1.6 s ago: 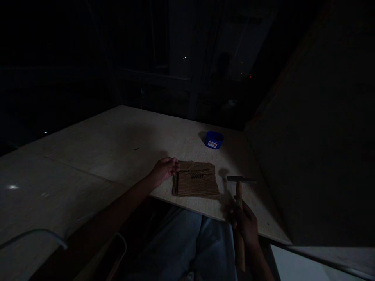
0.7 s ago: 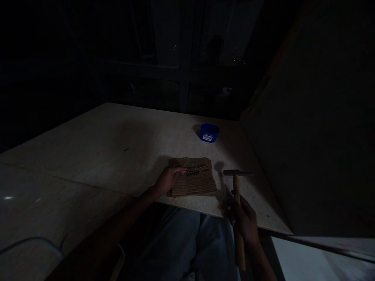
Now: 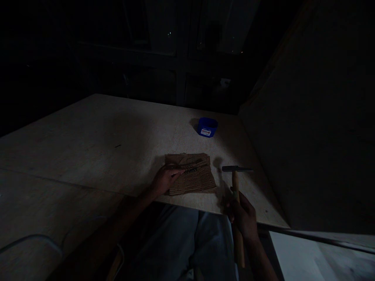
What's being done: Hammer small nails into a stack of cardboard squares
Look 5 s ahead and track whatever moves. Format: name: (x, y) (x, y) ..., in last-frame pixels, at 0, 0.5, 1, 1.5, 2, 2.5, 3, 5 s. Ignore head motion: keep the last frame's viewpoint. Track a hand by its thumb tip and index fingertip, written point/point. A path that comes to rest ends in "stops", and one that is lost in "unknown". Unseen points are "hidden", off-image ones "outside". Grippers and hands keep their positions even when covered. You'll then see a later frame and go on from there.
wooden-handled hammer: (236, 198) (236, 197) (232, 195) (200, 188) (201, 190) (197, 189) (211, 188) (236, 195)
left hand: (181, 172)/(186, 172) (182, 172)/(186, 172) (181, 173)/(185, 169) (182, 175)/(184, 170) (183, 176)/(184, 168) (182, 175)/(183, 171) (182, 174)/(185, 169) (124, 146)/(126, 146)
right hand: (231, 195)/(229, 190) (231, 195)/(229, 189) (226, 197)/(225, 188) (195, 197)/(194, 201) (197, 198)/(193, 197) (196, 198)/(192, 198) (206, 194)/(202, 192) (231, 193)/(229, 186)

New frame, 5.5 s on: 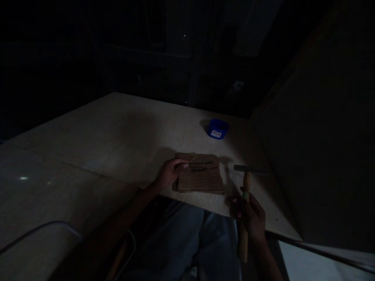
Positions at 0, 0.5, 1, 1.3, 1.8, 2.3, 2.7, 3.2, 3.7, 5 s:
wooden-handled hammer: (246, 199) (238, 190) (214, 178) (214, 179) (214, 180) (213, 181) (213, 181) (213, 181) (212, 181) (198, 184)
left hand: (187, 165)/(189, 164) (189, 169)/(194, 168) (188, 169)/(192, 168) (188, 170)/(193, 169) (189, 169)/(194, 168) (189, 171)/(194, 169) (189, 170)/(194, 168) (189, 171)/(191, 167) (189, 170)/(191, 169) (187, 174)/(187, 166)
right hand: (240, 196)/(239, 189) (232, 190)/(232, 182) (209, 175)/(206, 179) (211, 175)/(207, 179) (210, 175)/(206, 180) (209, 176)/(206, 181) (209, 176)/(205, 181) (208, 176)/(204, 180) (207, 176)/(204, 180) (200, 194)/(193, 183)

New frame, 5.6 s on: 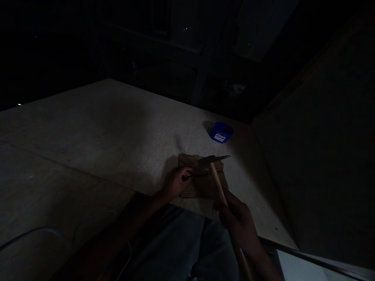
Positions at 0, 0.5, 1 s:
wooden-handled hammer: (221, 194) (249, 203) (251, 212)
left hand: (191, 177)/(193, 171) (189, 176)/(191, 167) (185, 175)/(183, 165)
right hand: (218, 201)/(212, 207) (244, 202)/(239, 197) (247, 211)/(240, 209)

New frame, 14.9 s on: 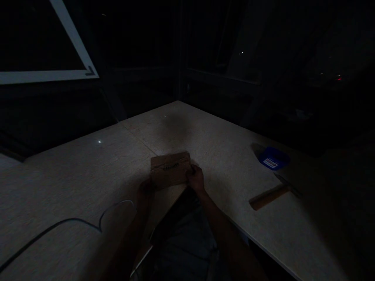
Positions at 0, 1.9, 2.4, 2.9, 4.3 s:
left hand: (158, 182)/(154, 181) (173, 173)/(169, 163) stops
right hand: (187, 169)/(187, 166) (181, 157)/(180, 150) (190, 148)/(191, 147) (175, 161)/(174, 153) (190, 150)/(189, 145)

